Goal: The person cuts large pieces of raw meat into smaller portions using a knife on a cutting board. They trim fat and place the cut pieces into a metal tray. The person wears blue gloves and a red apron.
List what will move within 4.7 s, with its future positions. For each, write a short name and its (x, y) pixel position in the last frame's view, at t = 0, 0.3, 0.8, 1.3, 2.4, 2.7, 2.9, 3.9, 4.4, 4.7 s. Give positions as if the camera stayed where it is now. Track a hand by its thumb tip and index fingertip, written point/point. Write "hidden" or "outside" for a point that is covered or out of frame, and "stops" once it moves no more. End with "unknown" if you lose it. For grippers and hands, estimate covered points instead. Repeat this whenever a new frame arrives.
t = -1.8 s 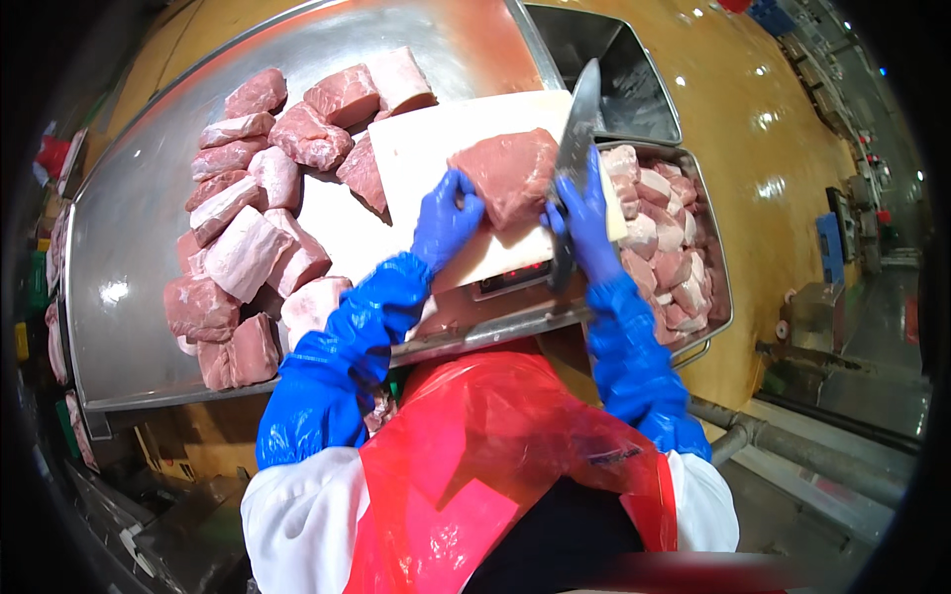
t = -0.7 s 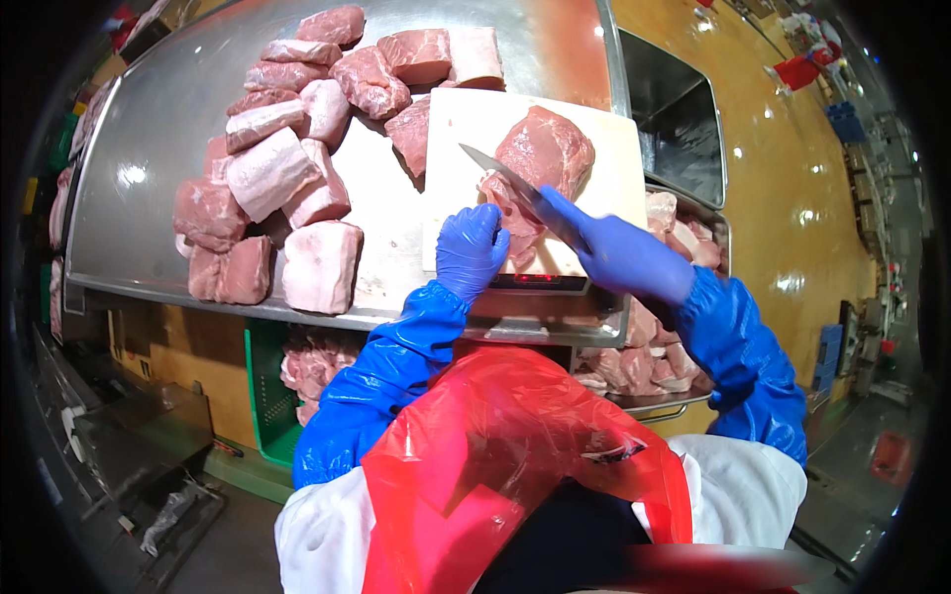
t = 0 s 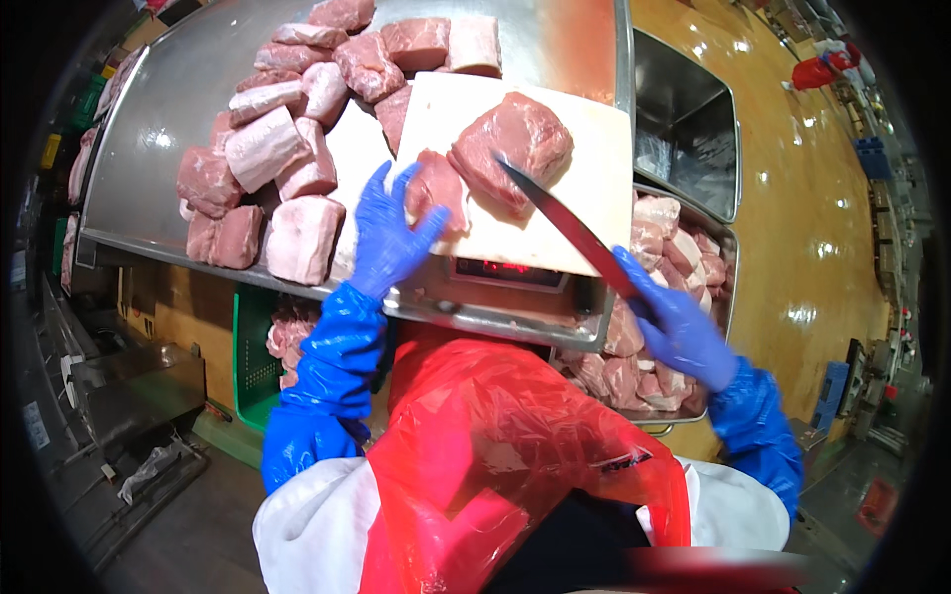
large knife with black handle: (576, 235) (457, 136) (599, 250) (559, 218) (563, 220) (482, 210) (503, 302) (492, 148) (572, 254) (488, 138)
rounded chunk of raw pork: (513, 150) (513, 150) (513, 150) (506, 174) (495, 164) stops
wide flat pork trimming: (438, 193) (447, 180) (274, 298) hidden hidden hidden hidden hidden hidden hidden
small pork trimming: hidden hidden hidden hidden hidden (455, 203) (432, 148) (425, 153) stops
thin pork trimming: hidden hidden hidden hidden hidden hidden hidden (467, 183) (447, 183) (462, 177)
left hand: (438, 209)/(419, 175) (439, 198)/(440, 185) (303, 317)/(302, 292) (503, 121)/(495, 108) (451, 224)/(451, 206) (444, 214)/(444, 196) (436, 154)/(435, 139) (464, 198)/(459, 192) (430, 188)/(426, 180) (454, 190)/(446, 186)
right hand: (634, 314)/(620, 248) (475, 204)/(477, 140) (609, 315)/(622, 267) (546, 225)/(585, 200) (564, 298)/(585, 237) (495, 287)/(503, 228) (522, 374)/(530, 311) (514, 217)/(519, 167) (651, 314)/(613, 268) (485, 159)/(508, 112)

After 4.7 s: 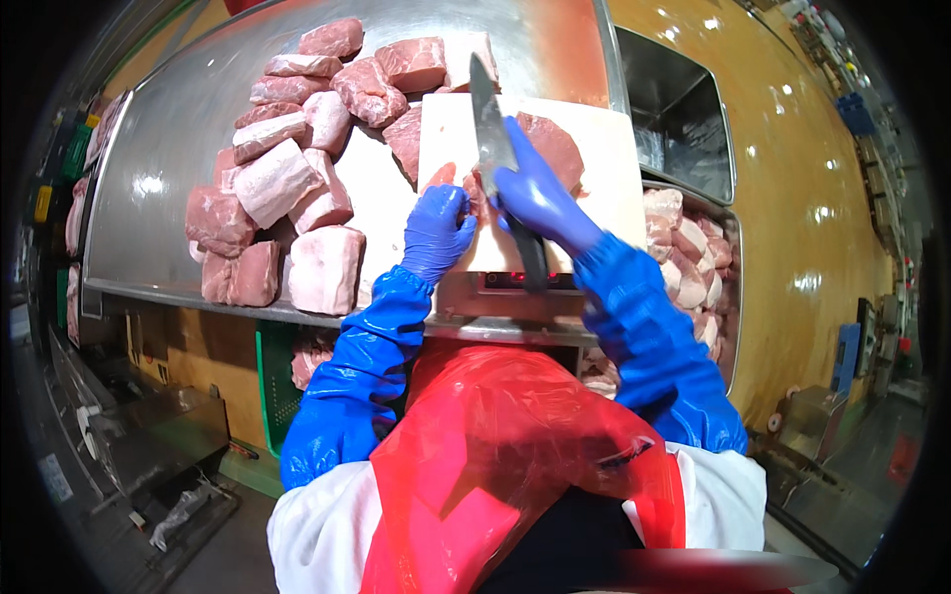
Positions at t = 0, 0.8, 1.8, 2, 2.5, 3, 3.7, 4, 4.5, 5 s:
large knife with black handle: (495, 156) (486, 191) (566, 123) (658, 191) (640, 222) (567, 215) (594, 155) (563, 130) (516, 172) (520, 210)
rounded chunk of raw pork: (542, 154) (542, 154) (517, 192) (592, 212) hidden hidden hidden hidden hidden hidden
rectangular pork loin block with fat cap: (275, 183) (275, 183) (275, 183) (275, 183) (271, 189) (311, 206) (508, 185) (516, 172) (539, 184) (539, 184)
left hand: (467, 210)/(460, 207) (453, 206)/(450, 202) (432, 229)/(410, 201) (563, 193)/(549, 167) (292, 220)/(270, 176) (295, 208)/(314, 186) (443, 183)/(441, 159) (499, 164)/(481, 139) (472, 202)/(462, 192) (499, 210)/(493, 206)
right hand: (496, 176)/(509, 128) (530, 261)/(507, 201) (561, 125)/(566, 102) (636, 217)/(669, 193) (622, 254)/(657, 226) (556, 264)/(583, 221) (583, 194)/(612, 160) (559, 123)/(580, 100) (516, 213)/(525, 169) (545, 269)/(546, 216)

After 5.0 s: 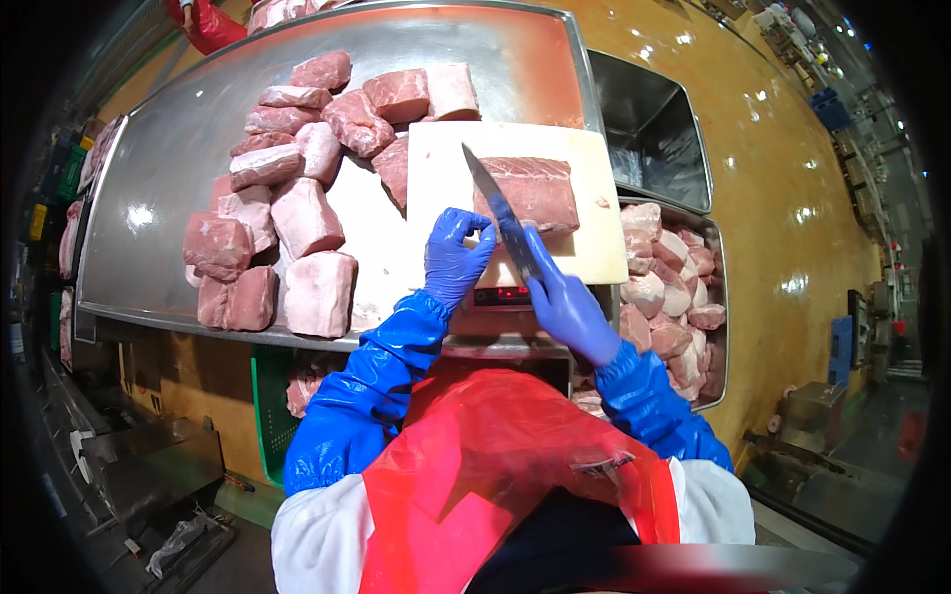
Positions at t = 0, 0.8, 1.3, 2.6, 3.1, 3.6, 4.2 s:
large knife with black handle: (508, 226) (504, 203) (542, 198) (490, 190) (475, 209) (538, 183) (504, 242)
small pork trimming: hidden (531, 255) (513, 251) (431, 240) (431, 240) hidden hidden
thin pork trimming: hidden hidden hidden (490, 209) (455, 235) hidden hidden
left hand: (489, 226)/(483, 222) (496, 269)/(494, 252) (469, 263)/(468, 252) (488, 219)/(477, 215) (436, 242)/(428, 240) (518, 264)/(510, 248) (493, 263)/(488, 259)
right hand: (533, 282)/(533, 231) (540, 266)/(538, 217) (563, 275)/(576, 220) (515, 266)/(509, 205) (532, 273)/(504, 222) (560, 234)/(559, 183) (568, 291)/(529, 247)

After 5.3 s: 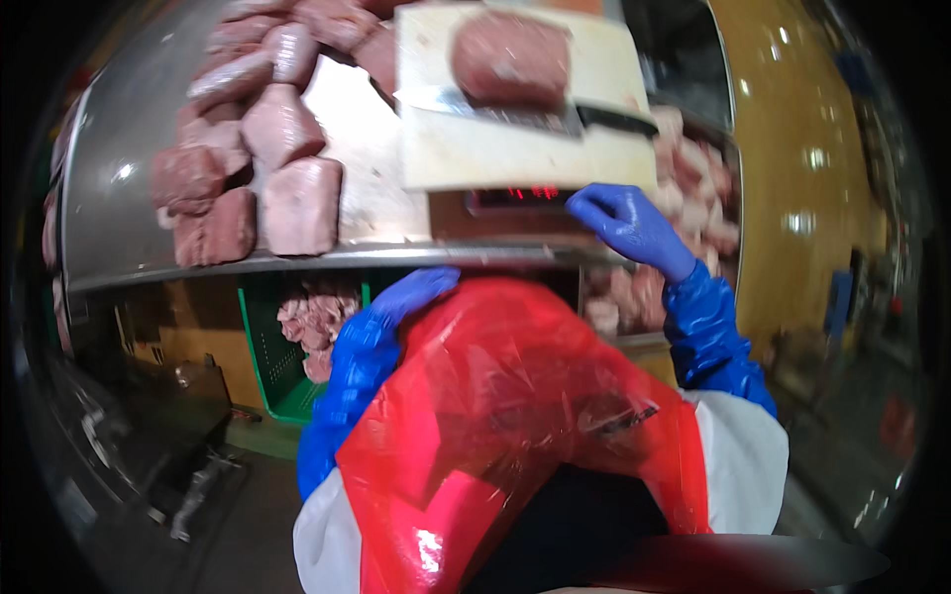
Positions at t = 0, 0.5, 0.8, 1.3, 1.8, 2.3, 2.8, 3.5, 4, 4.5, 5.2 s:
large knife with black handle: (538, 117) (538, 117) (538, 117) (538, 117) (538, 117) (538, 117) (538, 117) (650, 175) (632, 106) (593, 68) (581, 196)
rectangular pork loin block with fat cap: (511, 61) (511, 61) (511, 61) (511, 61) (511, 61) (511, 61) (511, 61) (512, 85) (538, 124) (522, 101) (538, 99)
left hand: (441, 301)/(454, 284) (506, 295)/(496, 289) (510, 295)/(499, 289) (452, 309)/(450, 311) unknown
right hand: (588, 215)/(580, 192) (610, 346)/(606, 333) (604, 338)/(601, 323) (536, 274)/(523, 255) (476, 223)/(459, 201) (608, 224)/(609, 209) (631, 180)/(616, 126) (625, 230)/(633, 210) (607, 108)/(611, 108) (582, 99)/(579, 102) (623, 258)/(615, 203)

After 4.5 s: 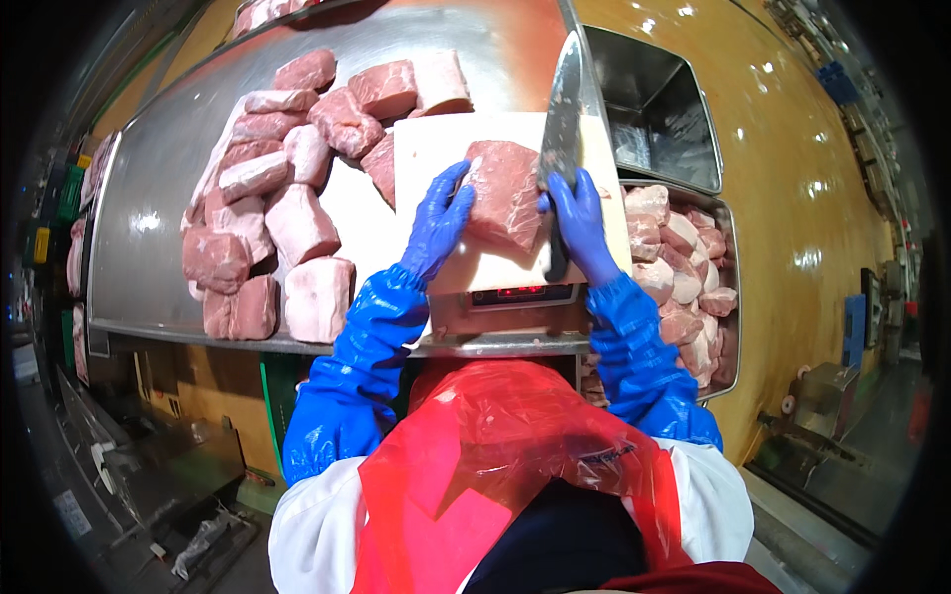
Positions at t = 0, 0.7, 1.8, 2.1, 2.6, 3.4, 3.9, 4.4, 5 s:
large knife with black handle: (560, 156) (554, 281) (552, 155) (547, 165) (489, 192) (473, 186) (478, 219) (512, 284) (538, 284)
long pork trimming strip: hidden hidden hidden hidden hidden (479, 241) (457, 231) (456, 217) (367, 249)
left hand: (466, 196)/(462, 170) (464, 252)/(454, 235) (335, 382)/(333, 370) (446, 184)/(436, 159) (494, 246)/(490, 240) (473, 235)/(464, 233) (453, 245)/(439, 239) (428, 215)/(418, 210) (337, 261)/(330, 257)
right hand: (554, 187)/(552, 189) (601, 330)/(588, 283) (576, 200)/(572, 150) (538, 177)/(557, 148) (531, 257)/(524, 205) (505, 242)/(499, 190) (535, 308)/(515, 245) (554, 374)/(536, 312) (584, 351)/(575, 294)

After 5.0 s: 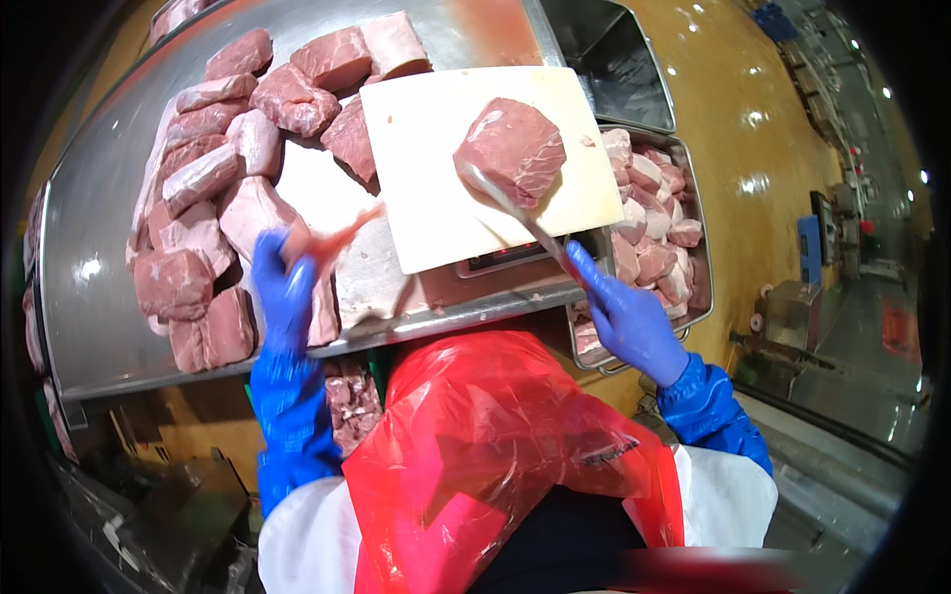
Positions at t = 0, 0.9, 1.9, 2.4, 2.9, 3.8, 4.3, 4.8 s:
large knife with black handle: (542, 238) (711, 211) (517, 77) (502, 210) (481, 152) (575, 187) (541, 119) (527, 236)
broad pork loin block with fat cap: (318, 304) (318, 304) (496, 150) (506, 155) (506, 155) (506, 155) (483, 159) (494, 162)
flat pork trimming: hidden hidden hidden hidden (450, 190) (272, 254) hidden hidden
left hand: (309, 258)/(300, 256) (506, 256)/(503, 241) (457, 117)/(450, 98) (453, 206)/(452, 196) (450, 224)/(443, 204) (293, 255)/(299, 243) (439, 142)/(421, 121) (396, 243)/(394, 233)
right hand: (595, 296)/(578, 241) (703, 205)/(697, 205) (519, 92)/(516, 81) (554, 267)/(533, 210) (511, 215)/(516, 156) (594, 231)/(594, 191) (532, 134)/(534, 119) (575, 276)/(551, 229)

